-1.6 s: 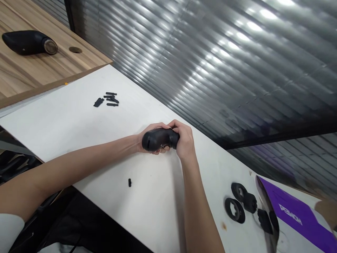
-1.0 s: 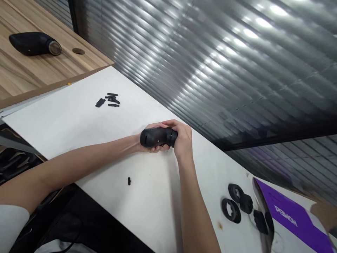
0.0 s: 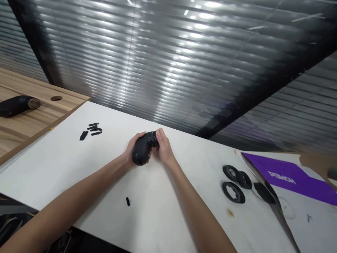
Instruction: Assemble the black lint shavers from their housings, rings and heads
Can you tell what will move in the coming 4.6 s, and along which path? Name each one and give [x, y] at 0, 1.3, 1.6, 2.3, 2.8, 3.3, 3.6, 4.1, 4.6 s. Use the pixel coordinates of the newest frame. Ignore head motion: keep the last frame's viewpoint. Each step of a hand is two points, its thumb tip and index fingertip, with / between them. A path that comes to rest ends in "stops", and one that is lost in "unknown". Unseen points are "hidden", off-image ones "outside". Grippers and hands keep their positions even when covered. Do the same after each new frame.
black lint shaver: [144, 147] [149, 146] [150, 146] [152, 147] [149, 145] [151, 145] [149, 146] [149, 147] [150, 149]
black shaver handle cover: [140, 155] [143, 152] [144, 150] [145, 151] [143, 148] [143, 149] [142, 149] [142, 155] [144, 160]
left hand: [144, 134]/[152, 144] [152, 145]/[155, 148] [152, 143]/[156, 147] [154, 143]/[156, 146] [151, 140]/[154, 144] [152, 141]/[155, 144] [150, 141]/[153, 147] [154, 148]/[158, 144] [157, 154]/[150, 131]
right hand: [158, 131]/[156, 140] [157, 131]/[160, 139] [155, 132]/[160, 138] [159, 135]/[161, 141] [156, 135]/[157, 139] [165, 131]/[155, 135] [157, 137]/[156, 138] [160, 139]/[157, 136] [161, 137]/[163, 142]

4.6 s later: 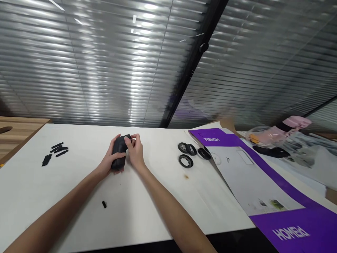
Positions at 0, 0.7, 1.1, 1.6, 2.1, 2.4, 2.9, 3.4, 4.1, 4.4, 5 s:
black lint shaver: [120, 150] [116, 138] [117, 138] [117, 138] [117, 138] [117, 139] [115, 141] [113, 138] [135, 135] [137, 137] [134, 138]
black shaver handle cover: [118, 162] [109, 145] [110, 145] [110, 145] [111, 145] [111, 145] [111, 153] [113, 147] [133, 143] [137, 146] [136, 147]
left hand: [126, 152]/[119, 135] [120, 147]/[115, 136] [119, 147]/[115, 135] [121, 147]/[115, 136] [121, 147]/[115, 136] [121, 148]/[116, 136] [116, 141]/[121, 144] [105, 138]/[117, 138] [109, 137]/[115, 137] stops
right hand: [126, 136]/[130, 141] [125, 140]/[126, 127] [125, 139]/[125, 128] [126, 138]/[125, 130] [127, 137]/[125, 131] [127, 137]/[126, 133] [131, 133]/[126, 130] [121, 141]/[121, 134] [135, 130]/[130, 133] [142, 130]/[131, 136] [137, 131]/[133, 137]

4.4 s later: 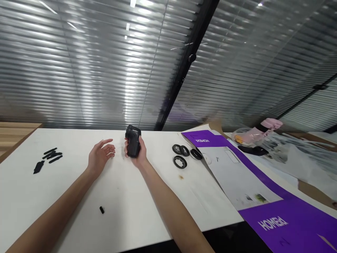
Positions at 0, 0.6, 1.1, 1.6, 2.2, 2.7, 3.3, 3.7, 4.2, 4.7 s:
black lint shaver: [133, 140] [130, 142] [125, 142] [120, 147] [110, 144] [100, 145] [104, 145] [104, 145] [111, 146] [116, 148]
black shaver handle cover: [133, 149] [132, 150] [126, 151] [123, 156] [120, 149] [122, 145] [123, 147] [123, 146] [122, 150] [126, 149]
left hand: [105, 140]/[112, 140] [105, 140]/[111, 140] [105, 139]/[108, 137] [113, 141]/[111, 133] [98, 136]/[100, 134] [86, 134]/[90, 140] [88, 133]/[92, 139] [90, 133]/[93, 139] [98, 135]/[102, 140] [108, 138]/[110, 136]
right hand: [138, 133]/[127, 139] [133, 134]/[129, 141] [125, 138]/[127, 139] [118, 142]/[121, 142] [116, 141]/[117, 150] [115, 143]/[117, 146] [116, 143]/[114, 145] [117, 142]/[116, 143] [116, 144]/[115, 148] [130, 132]/[122, 147]

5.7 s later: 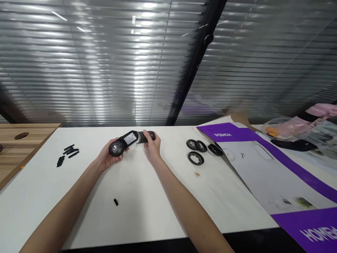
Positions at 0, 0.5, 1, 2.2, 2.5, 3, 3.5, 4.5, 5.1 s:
black lint shaver: [123, 143] [126, 144] [130, 147] [133, 153] [130, 152] [135, 156] [135, 158] [131, 155] [127, 148]
black shaver handle cover: [147, 136] [143, 137] [139, 141] [142, 150] [140, 150] [145, 155] [143, 155] [140, 152] [137, 142]
left hand: [119, 138]/[125, 142] [120, 137]/[126, 145] [127, 141]/[132, 143] [126, 141]/[134, 143] [124, 141]/[130, 138] [130, 145]/[137, 151] [129, 147]/[138, 145] [126, 145]/[131, 138] [120, 140]/[128, 142]
right hand: [143, 129]/[147, 137] [139, 132]/[141, 133] [131, 141]/[132, 135] [156, 133]/[140, 145] [146, 134]/[129, 141] [156, 127]/[132, 138] [156, 131]/[139, 143] [142, 134]/[128, 142] [131, 148]/[132, 140]

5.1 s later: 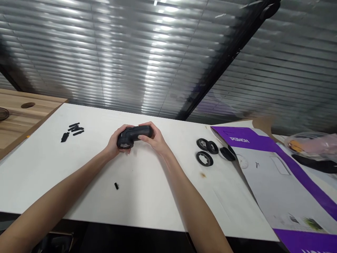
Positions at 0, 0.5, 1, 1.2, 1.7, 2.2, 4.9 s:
black lint shaver: [134, 135] [139, 132] [140, 133] [138, 133] [135, 129] [135, 132] outside
black shaver handle cover: [145, 131] [146, 125] [148, 125] [144, 124] [137, 121] [136, 123] outside
left hand: [128, 125]/[134, 129] [133, 125]/[136, 124] [136, 130]/[140, 124] [143, 140]/[137, 120] [146, 153]/[130, 116] [145, 152]/[130, 116] unknown
right hand: [138, 136]/[139, 128] [136, 128]/[146, 121] [137, 130]/[149, 115] [140, 129]/[148, 111] [125, 145]/[138, 114] [129, 137]/[139, 118] outside

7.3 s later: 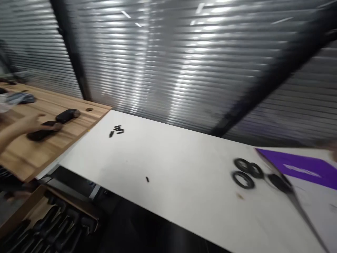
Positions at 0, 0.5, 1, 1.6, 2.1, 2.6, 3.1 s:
black lint shaver with exposed metal head: hidden hidden [166, 153] [170, 151] stops

